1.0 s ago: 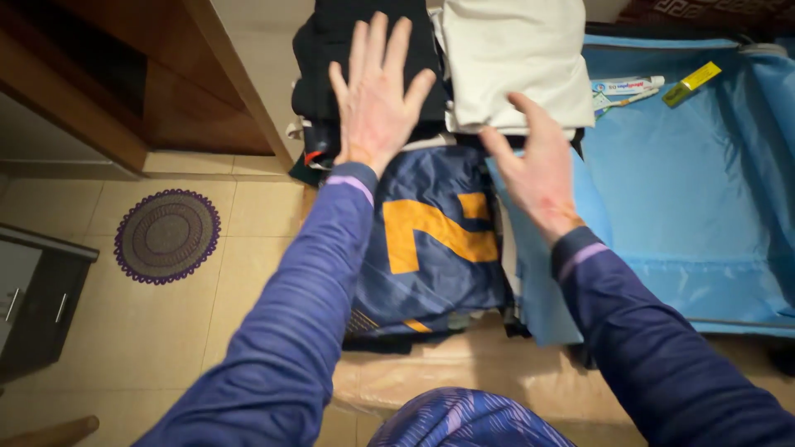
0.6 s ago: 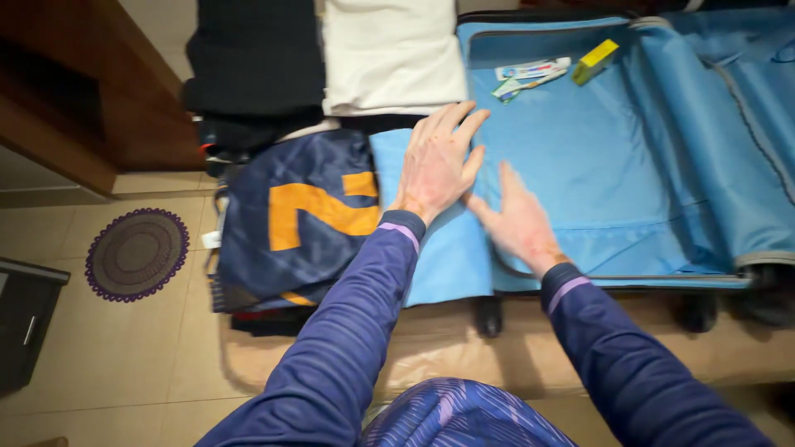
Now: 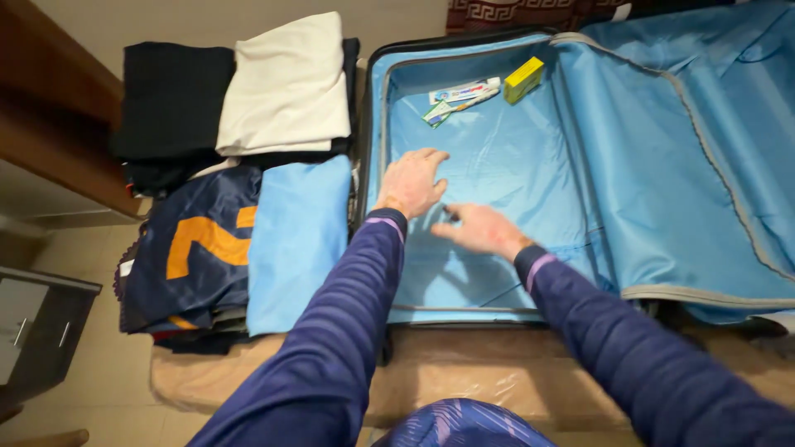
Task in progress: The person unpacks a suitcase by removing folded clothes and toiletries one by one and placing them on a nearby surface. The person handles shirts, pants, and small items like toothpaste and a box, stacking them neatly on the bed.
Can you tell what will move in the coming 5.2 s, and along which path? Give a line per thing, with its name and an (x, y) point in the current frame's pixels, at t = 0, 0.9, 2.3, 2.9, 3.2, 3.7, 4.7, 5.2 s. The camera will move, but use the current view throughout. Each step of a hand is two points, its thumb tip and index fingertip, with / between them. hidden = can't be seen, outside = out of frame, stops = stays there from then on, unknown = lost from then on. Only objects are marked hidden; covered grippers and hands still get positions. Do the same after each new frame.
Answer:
white toothpaste tube: (465, 91) (465, 91) (469, 253) (428, 247) (307, 365) (339, 363) stops
toothbrush with green packet: (457, 108) (486, 93) (452, 262) (375, 280) (247, 384) (277, 376) (253, 381) (253, 381)
small yellow box: (523, 79) (522, 84) (536, 222) (529, 255) (529, 255) (529, 255) (378, 308) (310, 383)
left hand: (444, 182)/(445, 155) (475, 113)/(471, 77) (430, 268)/(439, 258) (364, 301)/(360, 257) (250, 403)/(257, 379) (260, 378)/(264, 360) (312, 358)/(320, 320) (269, 408)/(262, 382)
right hand: (435, 230)/(444, 215) (523, 116)/(512, 60) (502, 260)/(501, 249) (454, 262)/(463, 247) (329, 398)/(340, 375) (348, 402)/(354, 372) (400, 330)/(381, 298) (313, 419)/(311, 372)

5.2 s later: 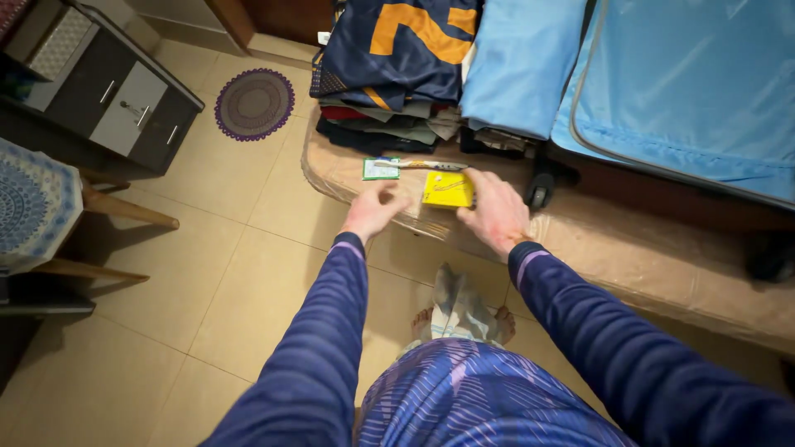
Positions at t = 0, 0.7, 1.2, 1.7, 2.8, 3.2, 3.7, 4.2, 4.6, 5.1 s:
small yellow box: (448, 190) (510, 148) stops
left hand: (407, 200)/(393, 183) (426, 192)/(429, 180) (601, 246)/(598, 236) outside outside outside outside outside outside outside
right hand: (459, 211)/(468, 170) (522, 224)/(535, 196) (687, 261)/(687, 240) outside outside outside outside outside outside outside

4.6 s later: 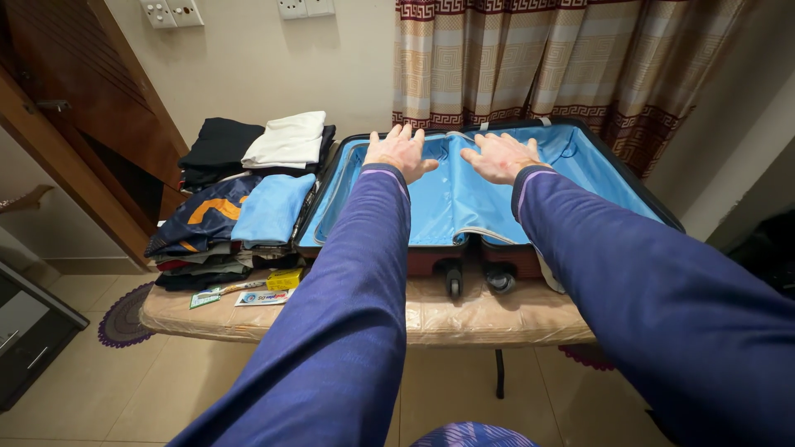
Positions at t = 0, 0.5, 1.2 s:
left hand: (436, 163)/(420, 128) (444, 204)/(425, 178) (446, 223)/(427, 201)
right hand: (465, 151)/(478, 136) (475, 193)/(486, 184) (471, 216)/(482, 215)

